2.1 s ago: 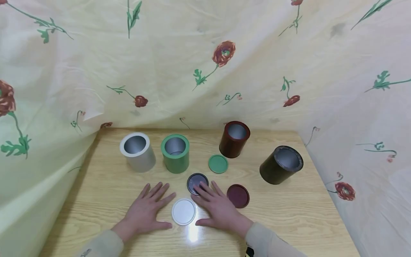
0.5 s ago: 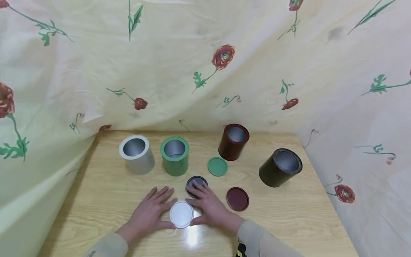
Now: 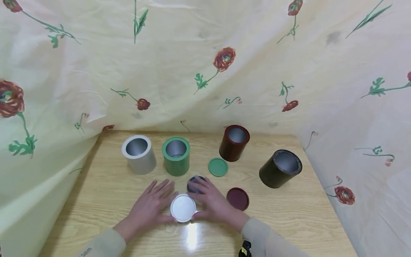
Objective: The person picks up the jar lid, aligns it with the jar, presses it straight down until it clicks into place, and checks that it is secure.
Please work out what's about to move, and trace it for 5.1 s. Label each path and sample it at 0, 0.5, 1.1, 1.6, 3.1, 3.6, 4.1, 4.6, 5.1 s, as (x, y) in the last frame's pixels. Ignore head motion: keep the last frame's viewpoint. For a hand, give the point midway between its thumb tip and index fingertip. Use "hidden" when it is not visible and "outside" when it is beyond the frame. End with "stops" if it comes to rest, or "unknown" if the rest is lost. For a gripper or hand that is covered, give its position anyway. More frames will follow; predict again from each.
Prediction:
white round lid: (183, 208) (181, 195) (172, 173) (160, 159) (137, 143) (135, 144) stops
left hand: (183, 208) (181, 195) (170, 173) (159, 160) (137, 145) stops
right hand: (196, 207) (195, 195) (186, 172) (175, 158) (151, 142) (149, 141) (149, 143) stops

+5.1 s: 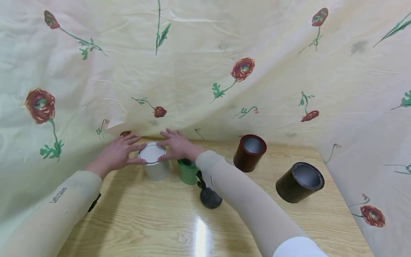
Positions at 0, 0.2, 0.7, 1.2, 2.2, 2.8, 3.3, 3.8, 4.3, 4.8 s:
left hand: (153, 154) (154, 153) (156, 153) (156, 153) (157, 152) (169, 148) (185, 158) (190, 179) (196, 196) (204, 202)
right hand: (164, 152) (163, 152) (163, 151) (163, 152) (164, 149) (188, 148) (209, 155) (225, 168) (228, 183) (228, 191)

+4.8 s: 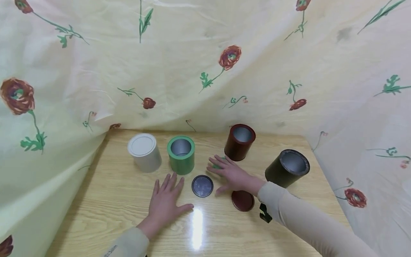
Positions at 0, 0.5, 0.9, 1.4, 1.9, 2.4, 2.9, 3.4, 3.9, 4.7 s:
black round lid: (202, 186) (202, 186) (202, 186) (201, 189) (200, 193) (199, 194) (197, 192) (197, 182) (206, 167) (232, 155)
left hand: (194, 192) (199, 193) (200, 193) (201, 194) (202, 195) (201, 197) (199, 195) (198, 185) (206, 169) (233, 156)
right hand: (219, 181) (216, 183) (216, 185) (213, 188) (212, 191) (211, 193) (210, 190) (211, 181) (220, 167) (247, 156)

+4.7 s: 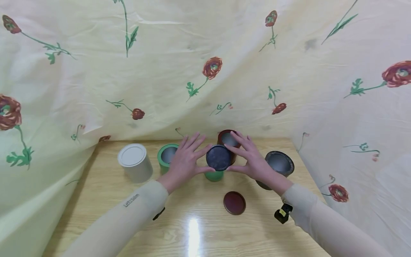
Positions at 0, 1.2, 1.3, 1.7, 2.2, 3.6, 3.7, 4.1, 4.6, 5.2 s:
black round lid: (219, 158) (261, 157) (264, 158) (276, 159) (280, 158) (278, 165) (279, 165) (277, 165) (277, 159) (277, 159)
left hand: (219, 158) (263, 156) (266, 157) (278, 159) (283, 157) (283, 162) (283, 163) (282, 162) (283, 157) (282, 158)
right hand: (234, 158) (276, 159) (280, 160) (292, 162) (296, 160) (296, 166) (296, 167) (294, 166) (292, 160) (291, 161)

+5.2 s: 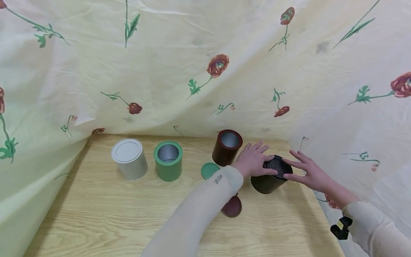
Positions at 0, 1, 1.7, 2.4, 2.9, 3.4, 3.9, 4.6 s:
left hand: (283, 165) (283, 170) (268, 162) (235, 163) (223, 173) (218, 174) (216, 173) (214, 173)
right hand: (292, 169) (291, 174) (288, 164) (262, 168) (243, 177) (235, 180) (230, 179) (227, 180)

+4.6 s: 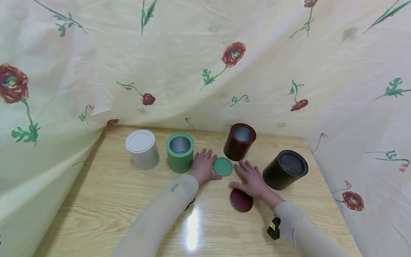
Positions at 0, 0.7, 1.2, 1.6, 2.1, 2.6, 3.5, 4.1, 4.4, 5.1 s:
green round lid: (223, 167) (224, 174) (228, 179) (225, 187) (224, 192) (229, 175) (239, 166) (241, 165) (230, 157) (203, 143)
left hand: (226, 166) (225, 173) (227, 178) (226, 183) (226, 184) (229, 177) (237, 166) (232, 160) (222, 154) (199, 145)
right hand: (240, 174) (239, 177) (241, 180) (239, 185) (237, 186) (239, 178) (249, 169) (246, 161) (236, 155) (212, 145)

